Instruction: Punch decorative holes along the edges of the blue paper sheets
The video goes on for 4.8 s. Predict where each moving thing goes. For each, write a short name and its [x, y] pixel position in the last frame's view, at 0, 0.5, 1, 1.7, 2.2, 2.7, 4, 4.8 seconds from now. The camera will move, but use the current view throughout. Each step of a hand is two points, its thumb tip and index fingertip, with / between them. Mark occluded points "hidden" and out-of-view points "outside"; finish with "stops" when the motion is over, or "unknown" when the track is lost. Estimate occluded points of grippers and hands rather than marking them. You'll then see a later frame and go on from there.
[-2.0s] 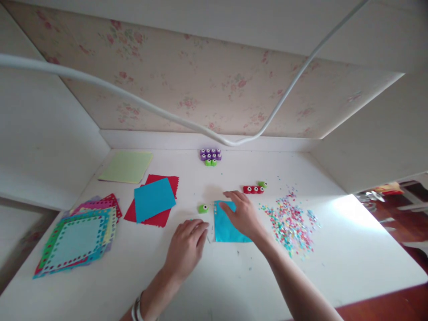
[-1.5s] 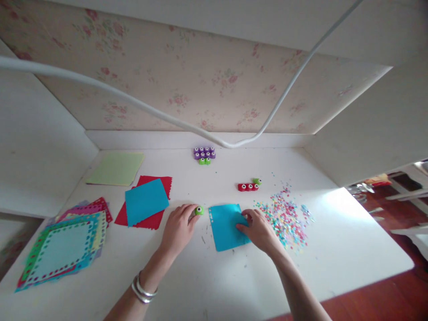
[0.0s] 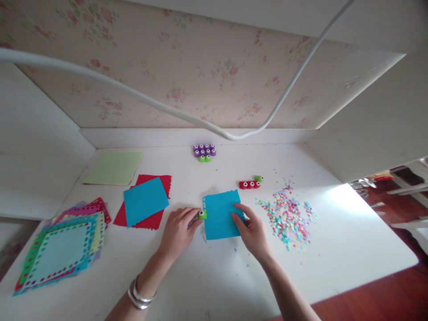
green craft punch: [203, 215] [203, 216] [204, 214] [201, 213] [202, 213] [192, 213] [253, 174] [249, 176]
left hand: [201, 220]/[202, 211] [202, 222]/[201, 212] [201, 221]/[202, 211] [210, 209]/[208, 211] [208, 211]/[204, 215] [191, 207]/[190, 212] [201, 234]/[204, 228] [200, 233]/[205, 231]
right hand: [233, 214]/[232, 207] [226, 223]/[223, 211] [224, 223]/[221, 210] [224, 223]/[221, 211] [224, 223]/[221, 212] [224, 224]/[221, 213] [257, 171]/[256, 172] [241, 172]/[239, 168]

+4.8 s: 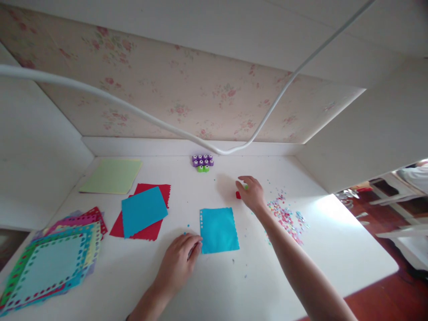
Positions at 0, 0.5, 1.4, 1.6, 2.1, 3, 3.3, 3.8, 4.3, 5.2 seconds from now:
blue paper sheet: [219, 230] [219, 230] [221, 229] [224, 234] [225, 219] [220, 226] [221, 227] [220, 227] [216, 228] [213, 228]
green craft punch: [206, 169] [208, 169] [197, 218] [196, 219] [197, 223] [196, 225] [198, 224] [197, 224] [198, 228] [198, 231]
left hand: [200, 243]/[205, 241] [200, 248]/[207, 239] [197, 225]/[196, 211] [197, 222]/[199, 214] [197, 227]/[197, 217] [197, 229]/[200, 218] [197, 229]/[199, 218] [197, 229]/[200, 219] [199, 235]/[200, 220] [195, 235]/[198, 225]
right hand: [238, 182]/[236, 179] [207, 172]/[204, 168] [234, 225]/[242, 212] [235, 234]/[237, 219] [234, 224]/[233, 223] [231, 226]/[231, 230] [232, 226]/[234, 231] [231, 227]/[232, 231] [230, 225]/[235, 207] [217, 234]/[214, 219]

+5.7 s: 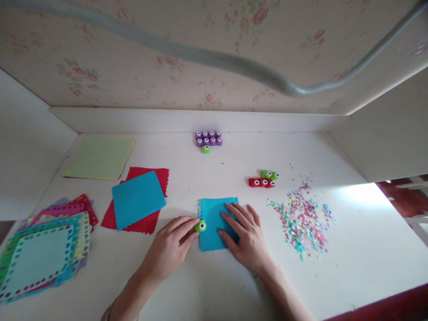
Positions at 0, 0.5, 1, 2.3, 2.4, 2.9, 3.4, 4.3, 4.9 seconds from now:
green craft punch: [201, 226] [198, 225] [198, 223] [183, 238] [187, 242] [207, 255] [264, 172] [259, 174] [259, 174]
left hand: [196, 233]/[200, 221] [206, 222]/[205, 218] [206, 219]/[201, 226] [178, 246]/[183, 232] [182, 250]/[187, 234] [198, 265]/[200, 243] [194, 262]/[200, 254] [196, 184]/[202, 176] [195, 161]/[209, 154]
right hand: [223, 231]/[221, 213] [223, 232]/[222, 214] [224, 232]/[223, 212] [227, 234]/[224, 217] [223, 243]/[219, 224] [214, 269]/[203, 259] [270, 171]/[267, 170] [242, 216]/[237, 206] [229, 222]/[232, 200]

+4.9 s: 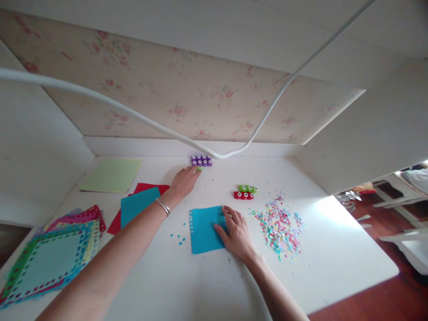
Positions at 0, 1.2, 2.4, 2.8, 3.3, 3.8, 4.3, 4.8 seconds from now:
blue paper sheet: [208, 229] [214, 216] [213, 215] [215, 214] [211, 217] [208, 221] stops
green craft punch: [199, 169] [188, 215] [192, 220] [192, 219] [193, 221] [193, 225] stops
left hand: [192, 177]/[202, 172] [187, 220]/[188, 212] [191, 225]/[195, 215] [191, 224]/[193, 214] [193, 227]/[195, 215] [191, 231]/[193, 221] stops
right hand: [218, 225]/[220, 207] [224, 214]/[220, 211] [223, 213]/[219, 211] [224, 212]/[220, 210] [221, 215]/[216, 211] [210, 230]/[207, 219] stops

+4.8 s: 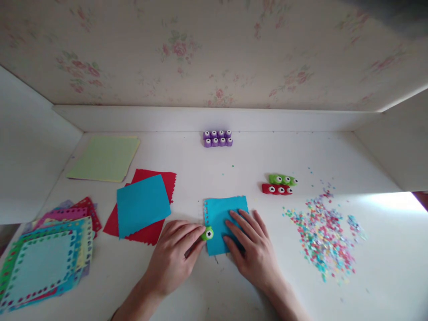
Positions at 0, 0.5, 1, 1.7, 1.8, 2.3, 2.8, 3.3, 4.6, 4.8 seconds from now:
green craft punch: [208, 235] [204, 232] [203, 230] [198, 257] [202, 270] [259, 203] [276, 182] [270, 186] stops
purple craft punch: [229, 143] [229, 143] [229, 143] [229, 143] [229, 143] [229, 143] [229, 143] [229, 143] [230, 143] [234, 152]
left hand: [201, 241]/[207, 229] [215, 229]/[212, 228] [213, 228]/[209, 231] [197, 261]/[201, 241] [201, 269]/[205, 245] [201, 276]/[202, 256] [196, 270]/[201, 256] [197, 268]/[203, 261] [194, 265]/[202, 264] [195, 265]/[203, 263]
right hand: [229, 239]/[224, 222] [230, 239]/[225, 223] [230, 241]/[225, 225] [219, 272]/[210, 249] [214, 285]/[197, 265] [266, 208]/[260, 199] [272, 180]/[268, 177] [266, 214]/[262, 217] [230, 148]/[227, 145] [234, 153]/[230, 151]

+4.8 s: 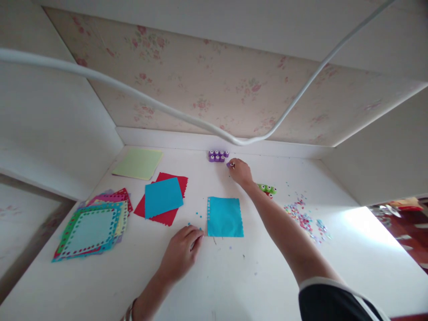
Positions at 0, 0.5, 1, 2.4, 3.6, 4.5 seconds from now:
purple craft punch: [231, 165] [205, 228] [203, 227] [206, 227] [208, 232] [209, 232]
left hand: [201, 236]/[206, 237] [205, 235]/[206, 220] [203, 230]/[205, 222] [205, 232]/[206, 223] [208, 237]/[209, 225] [206, 238]/[209, 227]
right hand: [231, 165]/[228, 164] [211, 234]/[202, 220] [233, 226]/[240, 209] [237, 224]/[235, 215] [233, 235]/[236, 219] [227, 239]/[224, 224]

